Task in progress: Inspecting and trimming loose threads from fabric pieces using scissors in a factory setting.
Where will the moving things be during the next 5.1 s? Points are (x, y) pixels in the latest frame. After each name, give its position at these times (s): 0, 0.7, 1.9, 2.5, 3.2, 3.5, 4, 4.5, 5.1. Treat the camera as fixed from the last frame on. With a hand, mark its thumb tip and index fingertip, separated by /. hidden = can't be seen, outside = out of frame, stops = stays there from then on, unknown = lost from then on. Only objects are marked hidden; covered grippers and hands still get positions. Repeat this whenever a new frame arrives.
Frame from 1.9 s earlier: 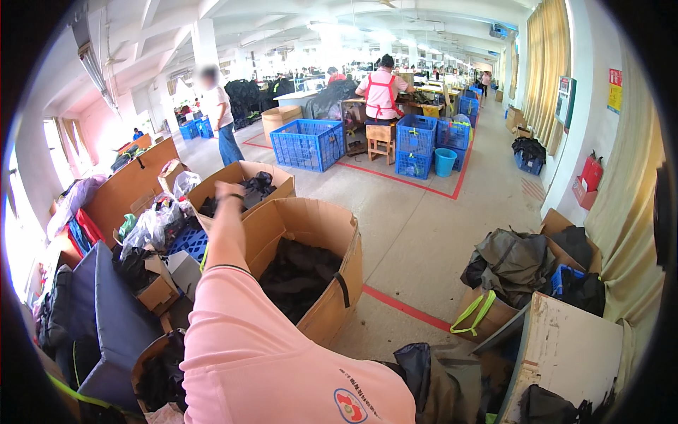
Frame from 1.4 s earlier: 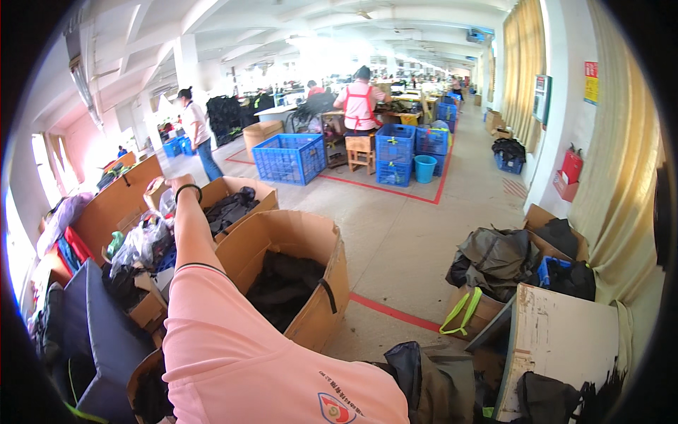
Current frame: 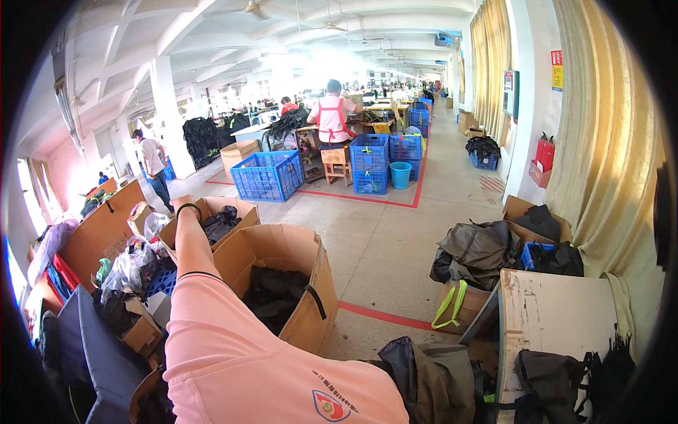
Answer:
olive and black fabric piece: (426, 379) (426, 379) (426, 379) (426, 379) (421, 393) (420, 409) (458, 230) (472, 248) (472, 248)
olive and black fabric piece: (549, 376) (549, 376) (549, 376) (549, 376) (549, 376) (549, 376) (549, 376) (549, 376) (599, 313)
left hand: (185, 199)/(174, 204) (199, 198)/(200, 199) (229, 205)/(226, 210) (229, 204)/(225, 209) (415, 385)/(432, 380) (412, 402)/(422, 404) (486, 162)/(494, 162) (554, 356)/(559, 347) (604, 263)/(603, 268)

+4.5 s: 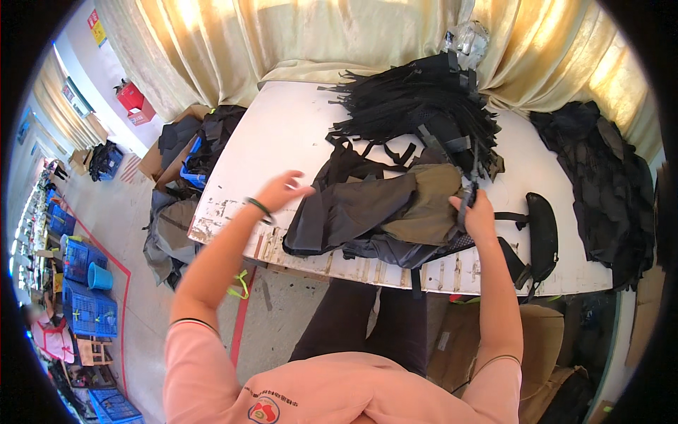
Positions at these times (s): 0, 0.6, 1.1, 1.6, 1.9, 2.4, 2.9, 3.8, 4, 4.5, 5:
black scissors: (469, 196) (535, 143) (423, 124) (553, 282) (478, 327) (465, 348) (385, 342) (425, 320) (435, 327) (449, 326) (370, 343)
olive and black fabric piece: (344, 207) (280, 142) (292, 202) (309, 416) (365, 354) (355, 354) (300, 337) (318, 347) (325, 344) (333, 343) (318, 361)
olive backpack with black straps: (424, 212) (463, 196) stops
left hand: (309, 192)/(302, 178) (226, 104)/(232, 106) (194, 23)/(219, 22) (221, 244)/(216, 235) (368, 343)/(364, 331) (355, 371)/(353, 366) (360, 363)/(361, 359) (321, 353)/(317, 340) (318, 355)/(315, 342) (310, 352)/(309, 342) (327, 356)/(327, 351)
right hand: (455, 201)/(470, 199) (515, 148)/(533, 147) (387, 137)/(415, 119) (489, 328)/(510, 304) (442, 354)/(458, 337) (450, 356)/(460, 349) (392, 353)/(380, 339) (412, 339)/(417, 323) (421, 344)/(429, 330) (437, 347)/(444, 332) (381, 361)/(390, 334)

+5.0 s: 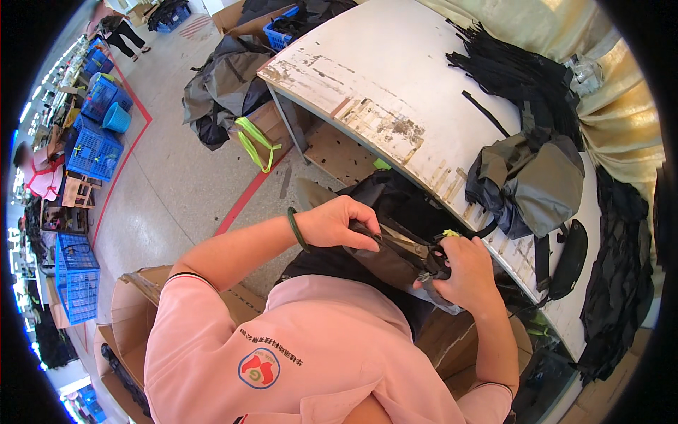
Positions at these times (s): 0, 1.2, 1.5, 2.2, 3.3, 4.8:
black scissors: (422, 257) (419, 263) (465, 278) (560, 263) (471, 306) (461, 307)
olive and black fabric piece: (387, 242) (385, 245) (399, 242) (421, 222) (411, 235) (401, 238)
left hand: (374, 249)/(376, 244) (376, 249)/(376, 244) (368, 227)/(369, 222) (406, 114)/(406, 100) (424, 291)/(441, 274) (423, 299)/(426, 290)
right hand: (421, 283)/(448, 255) (420, 290)/(444, 271) (451, 306)/(470, 286) (537, 264)/(554, 248) (448, 310)/(460, 308) (465, 333)/(480, 318)

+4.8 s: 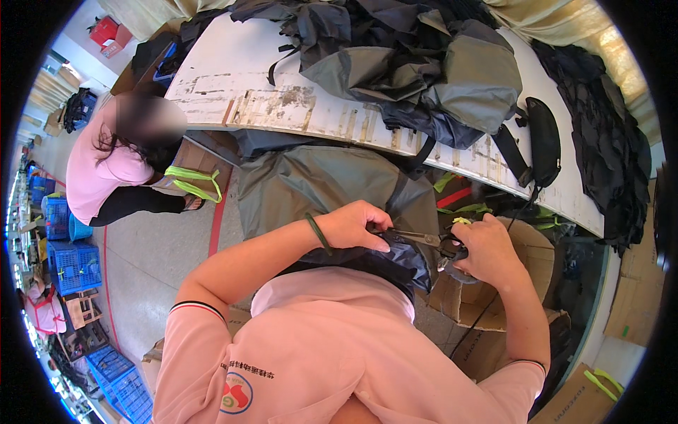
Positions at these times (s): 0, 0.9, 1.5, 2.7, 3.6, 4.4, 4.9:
black scissors: (436, 242) (418, 233) (409, 221) (323, 215) (423, 159) (427, 148) (395, 55)
olive and black fabric piece: (334, 201) (331, 206) (304, 207) (271, 235) (96, 130) hidden hidden
olive and black fabric piece: (270, 11) (270, 11) (270, 11) (270, 11) (270, 11) outside (59, 118)
left hand: (388, 252)/(388, 241) (326, 191)/(338, 181) (264, 244)/(264, 230) (265, 236)/(268, 228) (152, 48)/(148, 43) (228, 8)/(232, 1) unknown
right hand: (456, 266)/(463, 244) (413, 251)/(419, 234) (400, 245)/(410, 225) (354, 227)/(343, 201) (411, 173)/(433, 153) (406, 180)/(424, 165) (347, 91)/(369, 69)

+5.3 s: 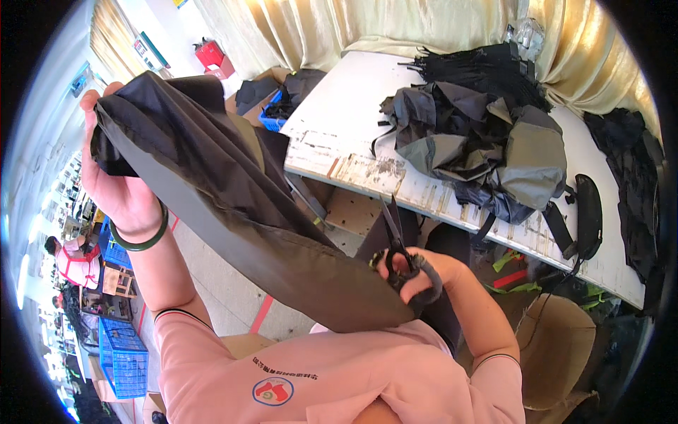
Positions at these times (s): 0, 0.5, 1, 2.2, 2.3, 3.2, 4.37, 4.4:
black scissors: (400, 254) (578, 256) (459, 219) (513, 288) (509, 291) (474, 255) (491, 245) (497, 246)
olive and black fabric piece: (249, 207) (355, 239) (361, 235) (411, 262) (411, 261) (398, 268) (407, 268) (406, 268)
left hand: (89, 132)/(90, 105) (223, 167)/(225, 158) (260, 195)/(260, 185) (432, 213)/(443, 204) (440, 215)/(449, 211) (391, 252)/(392, 245) (381, 253)/(382, 247) (376, 253)/(377, 246)
right hand: (400, 304)/(387, 280) (536, 290)/(552, 265) (447, 230)/(454, 216) (492, 313)/(503, 291) (489, 316)/(501, 293) (468, 278)/(487, 252) (480, 267)/(492, 253) (486, 265)/(496, 253)

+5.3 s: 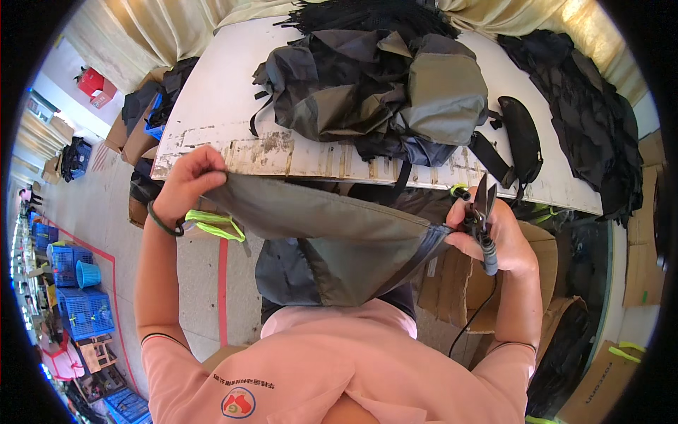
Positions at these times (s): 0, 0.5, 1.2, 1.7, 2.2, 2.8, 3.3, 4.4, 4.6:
black scissors: (480, 220) (479, 194) (418, 241) (386, 246) (414, 237) (420, 244) (416, 251) (444, 251) (447, 250)
olive and black fabric piece: (334, 238) (325, 215) (316, 205) (308, 210) (302, 213) (304, 223) (302, 223) (321, 241) (324, 241)
left hand: (223, 182)/(219, 174) (310, 205)/(307, 194) (361, 245)/(359, 244) (348, 227)/(349, 223) (362, 255)/(378, 232) (364, 254)/(372, 242) (368, 255)/(376, 242) (282, 256)/(281, 245) (287, 252)/(286, 244)
right hand: (450, 243)/(462, 222) (454, 212)/(464, 195) (403, 258)/(415, 244) (369, 251)/(381, 235) (392, 259)/(402, 247) (426, 261)/(444, 235) (432, 270)/(444, 251) (435, 266)/(444, 253) (439, 265)/(448, 253)

